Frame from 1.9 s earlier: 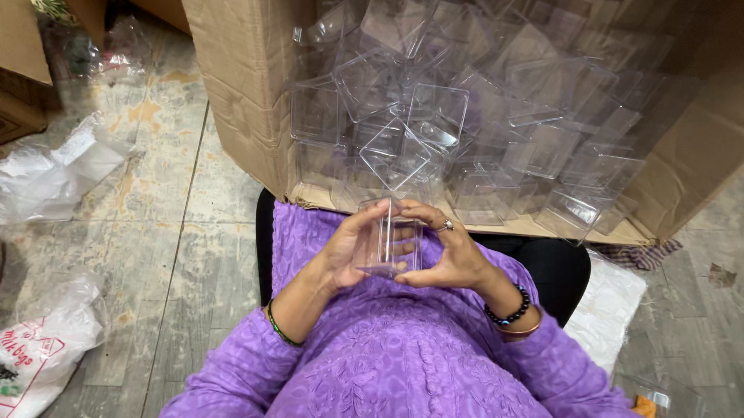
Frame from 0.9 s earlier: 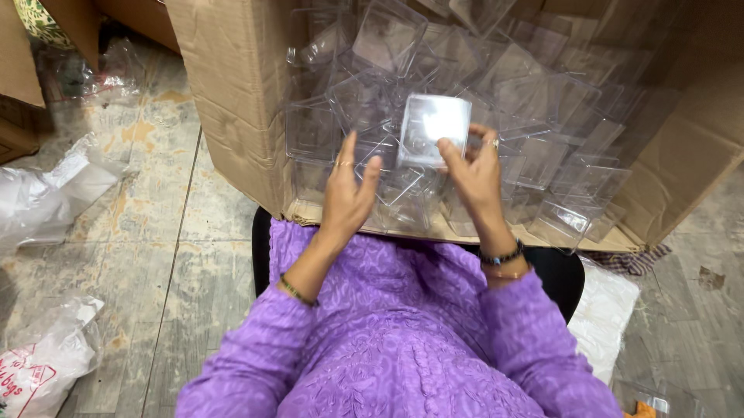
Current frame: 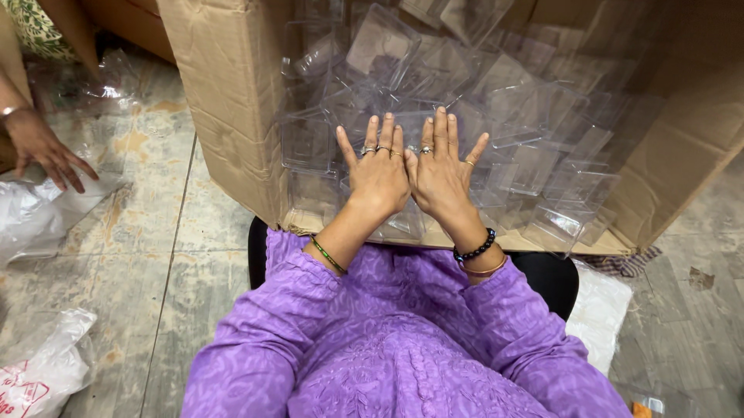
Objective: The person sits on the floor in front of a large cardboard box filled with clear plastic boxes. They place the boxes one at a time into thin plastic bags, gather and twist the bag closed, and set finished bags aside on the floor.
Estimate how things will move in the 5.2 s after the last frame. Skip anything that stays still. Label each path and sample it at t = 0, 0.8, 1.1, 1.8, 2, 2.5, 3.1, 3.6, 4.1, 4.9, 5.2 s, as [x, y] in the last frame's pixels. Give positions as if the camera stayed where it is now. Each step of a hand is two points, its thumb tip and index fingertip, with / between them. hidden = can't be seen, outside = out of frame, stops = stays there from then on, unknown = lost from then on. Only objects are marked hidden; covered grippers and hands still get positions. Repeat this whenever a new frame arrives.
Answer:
pack of white plastic bags: [598, 316] [598, 316] [577, 323] [585, 308] [613, 328] [474, 304] [448, 283] [320, 290] [314, 278] [318, 288] [321, 284]
left hand: [403, 157]/[394, 127] [355, 243]/[359, 229] [371, 286]/[376, 276] outside outside/[461, 380] [429, 279]/[433, 265] [377, 285]/[397, 262] [276, 285]/[262, 288] [127, 388]/[120, 392] [287, 223]/[274, 243] [287, 221]/[275, 241]
right hand: [408, 152]/[432, 120] [509, 250]/[518, 240] [544, 329]/[576, 313] [594, 323]/[592, 323] [643, 343]/[646, 332] [454, 340]/[460, 322] [454, 306]/[454, 298] [325, 292]/[319, 291] [342, 258]/[336, 255] [302, 280]/[308, 274] [301, 286]/[312, 269]

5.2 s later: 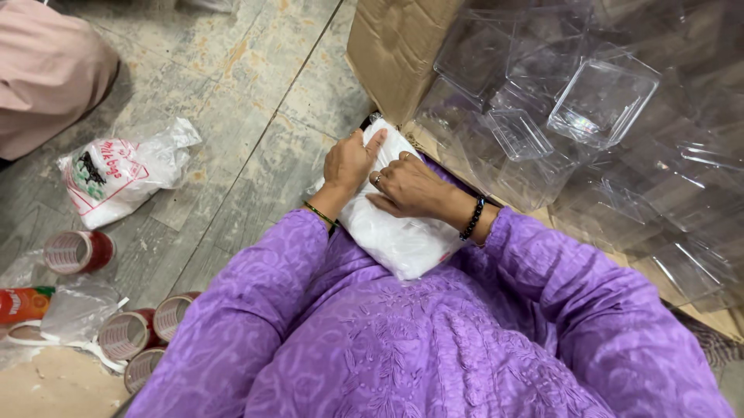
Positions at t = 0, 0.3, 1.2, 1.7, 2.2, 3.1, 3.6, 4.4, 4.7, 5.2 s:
pack of white plastic bags: [393, 207] [396, 206] [410, 208] [417, 207] [428, 211] [398, 209] [503, 216] stops
bunch of thin translucent bags: hidden hidden hidden hidden [415, 217] [543, 226] [494, 215] [476, 217] [482, 218] [459, 218]
left hand: [385, 133]/[362, 147] [385, 132]/[363, 145] [348, 152]/[367, 165] [341, 144]/[377, 164] [374, 187]/[365, 180] [338, 188]/[311, 157] [520, 181]/[525, 170] [489, 159]/[490, 158] [503, 156]/[503, 164] [491, 166]/[484, 156]
right hand: [373, 199]/[389, 189] [374, 215]/[397, 200] [396, 223]/[386, 204] [389, 209]/[390, 206] [443, 210]/[440, 207] [606, 231]/[591, 202] [566, 210]/[524, 190] [498, 206]/[504, 188] [531, 191]/[528, 179] [539, 185]/[524, 189]

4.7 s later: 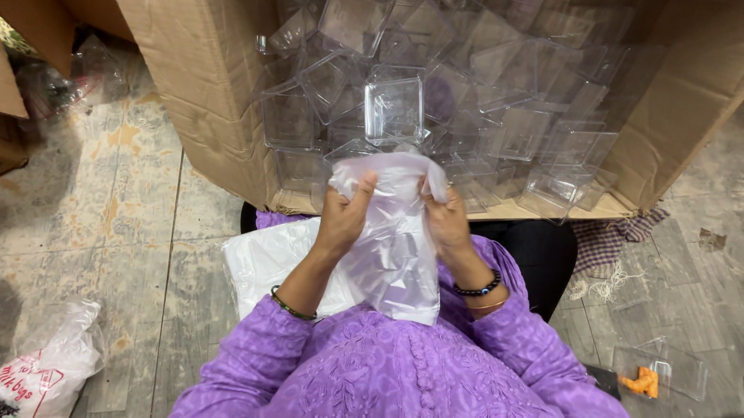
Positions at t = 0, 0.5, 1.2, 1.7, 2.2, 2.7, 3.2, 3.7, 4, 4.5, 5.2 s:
clear plastic box: [394, 110] [394, 110] [394, 110] [394, 110] [394, 110] [394, 110] [373, 119] [362, 160] [305, 237] [309, 290] [200, 293]
bunch of thin translucent bags: [393, 232] [373, 244] [374, 249] [370, 254] [369, 260] [311, 273] [343, 201] [344, 236] [264, 309] [257, 358] [218, 321]
thin translucent plastic bag: hidden hidden hidden hidden hidden [345, 174] [346, 115] [321, 154] [283, 226] [314, 287] [193, 287]
left hand: [372, 177]/[380, 181] [370, 189]/[363, 183] [381, 209]/[375, 199] [390, 211]/[367, 212] [391, 203]/[393, 198] [332, 160]/[338, 174] [365, 133]/[375, 147] [344, 144]/[360, 156] [272, 213]/[297, 220] [297, 279]/[309, 290] [218, 291]/[196, 309]
right hand: [419, 188]/[412, 180] [417, 182]/[409, 191] [415, 197]/[413, 193] [414, 193]/[415, 191] [422, 178]/[419, 182] [438, 184]/[434, 173] [423, 100]/[421, 118] [413, 142]/[416, 152] [363, 200]/[360, 201] [327, 220]/[326, 223] [477, 96]/[551, 39]

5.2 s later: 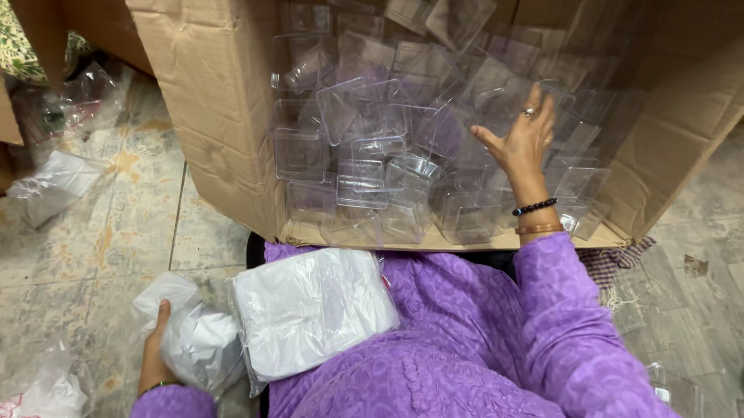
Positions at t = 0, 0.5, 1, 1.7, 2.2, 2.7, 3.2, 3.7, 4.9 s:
clear plastic box: [192, 325] [184, 314] [174, 299] stops
bunch of thin translucent bags: [209, 354] [221, 319] [315, 315] [352, 310] [355, 332] [340, 347] [339, 329] [354, 330] [372, 295]
thin translucent plastic bag: [186, 319] [178, 313] [167, 303] stops
clear plastic box: [509, 110] [406, 193] [399, 210] [390, 232] [396, 247] [387, 268] [435, 267] [409, 253] [373, 166]
left hand: [211, 322]/[185, 342] [221, 280]/[220, 261] [315, 244]/[339, 218] [370, 246]/[375, 213] [391, 278]/[379, 227] [388, 289]/[386, 252] [394, 260]/[400, 248] [405, 281]/[395, 221] [381, 228]/[387, 210]
right hand: [473, 130]/[542, 80] [394, 227]/[421, 155] [418, 128]/[441, 96] [400, 287]/[397, 230] [396, 286]/[406, 225] [385, 315]/[399, 248] [430, 287]/[452, 239] [413, 290]/[425, 240] [418, 231]/[453, 210]

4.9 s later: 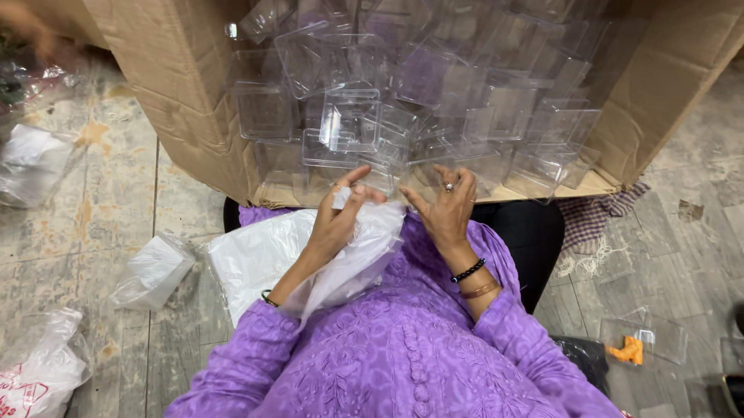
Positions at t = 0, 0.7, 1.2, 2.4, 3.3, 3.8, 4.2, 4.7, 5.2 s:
bunch of thin translucent bags: [358, 255] [373, 253] [372, 261] [370, 275] [360, 279] [373, 251] [373, 257] [334, 277] [289, 315]
clear plastic box: [350, 120] [350, 120] [350, 120] [350, 120] [350, 120] [371, 191] [380, 193] [368, 205] [316, 241]
thin translucent plastic bag: hidden hidden hidden [369, 215] [357, 226] [373, 196] [377, 193] [356, 209] [298, 243]
left hand: [363, 187]/[370, 169] [385, 202]/[376, 206] [395, 208]/[385, 220] [404, 241]/[410, 240] [383, 245]/[378, 217] [381, 173]/[378, 159] [379, 203]/[380, 196] [340, 195]/[349, 171] [278, 229]/[304, 214]
right hand: [404, 189]/[439, 166] [422, 196]/[417, 192] [425, 209]/[424, 207] [439, 215]/[444, 202] [421, 204]/[419, 198] [406, 168]/[408, 180] [426, 160]/[423, 170] [420, 180]/[405, 180] [360, 204]/[345, 195]

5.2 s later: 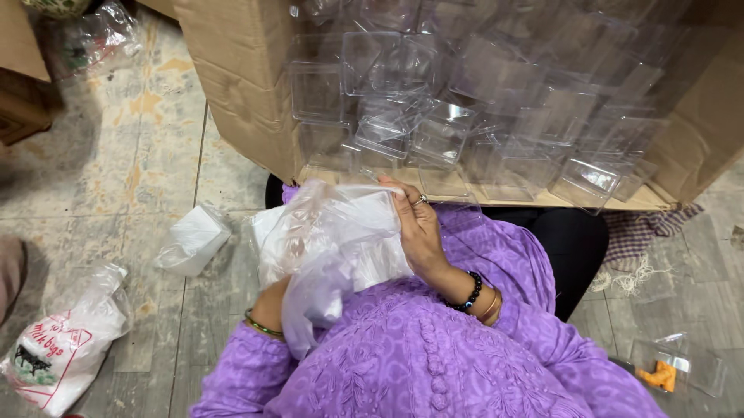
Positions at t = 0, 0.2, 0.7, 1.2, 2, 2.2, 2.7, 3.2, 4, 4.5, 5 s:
bunch of thin translucent bags: [316, 296] [319, 301] [209, 350] [162, 340] [383, 242] [387, 243] [401, 247] [397, 255] [413, 194] [386, 222] [337, 256]
clear plastic box: [355, 226] [356, 243] [209, 266] [220, 265] [220, 265] [220, 265] [220, 265] [220, 265] hidden hidden hidden
thin translucent plastic bag: [337, 226] [356, 243] [201, 260] [218, 270] [218, 270] [218, 270] [218, 270] [218, 270] hidden hidden hidden
clear plastic box: [439, 131] [439, 131] [439, 131] [439, 131] [439, 131] [439, 131] [439, 131] [439, 131] [431, 130] [418, 150] [377, 188]
thin translucent plastic bag: hidden hidden hidden hidden hidden hidden hidden hidden [424, 138] [415, 146] [369, 187]
left hand: [314, 211]/[339, 199] [326, 235]/[358, 230] [165, 289]/[220, 279] [196, 264]/[164, 276] [402, 174]/[392, 139] [405, 182]/[397, 175] [422, 178]/[407, 196] [421, 181]/[416, 201] [425, 136]/[411, 119] [416, 130]/[419, 135] [361, 190]/[378, 196]
right hand: [397, 195]/[382, 184] [411, 190]/[395, 187] [368, 203]/[369, 194] [457, 154]/[465, 141] [415, 187]/[420, 165] [438, 177]/[437, 170] [453, 182]/[451, 182] [451, 185]/[444, 192] [462, 136]/[456, 129] [487, 143]/[479, 156] [437, 172]/[422, 155]

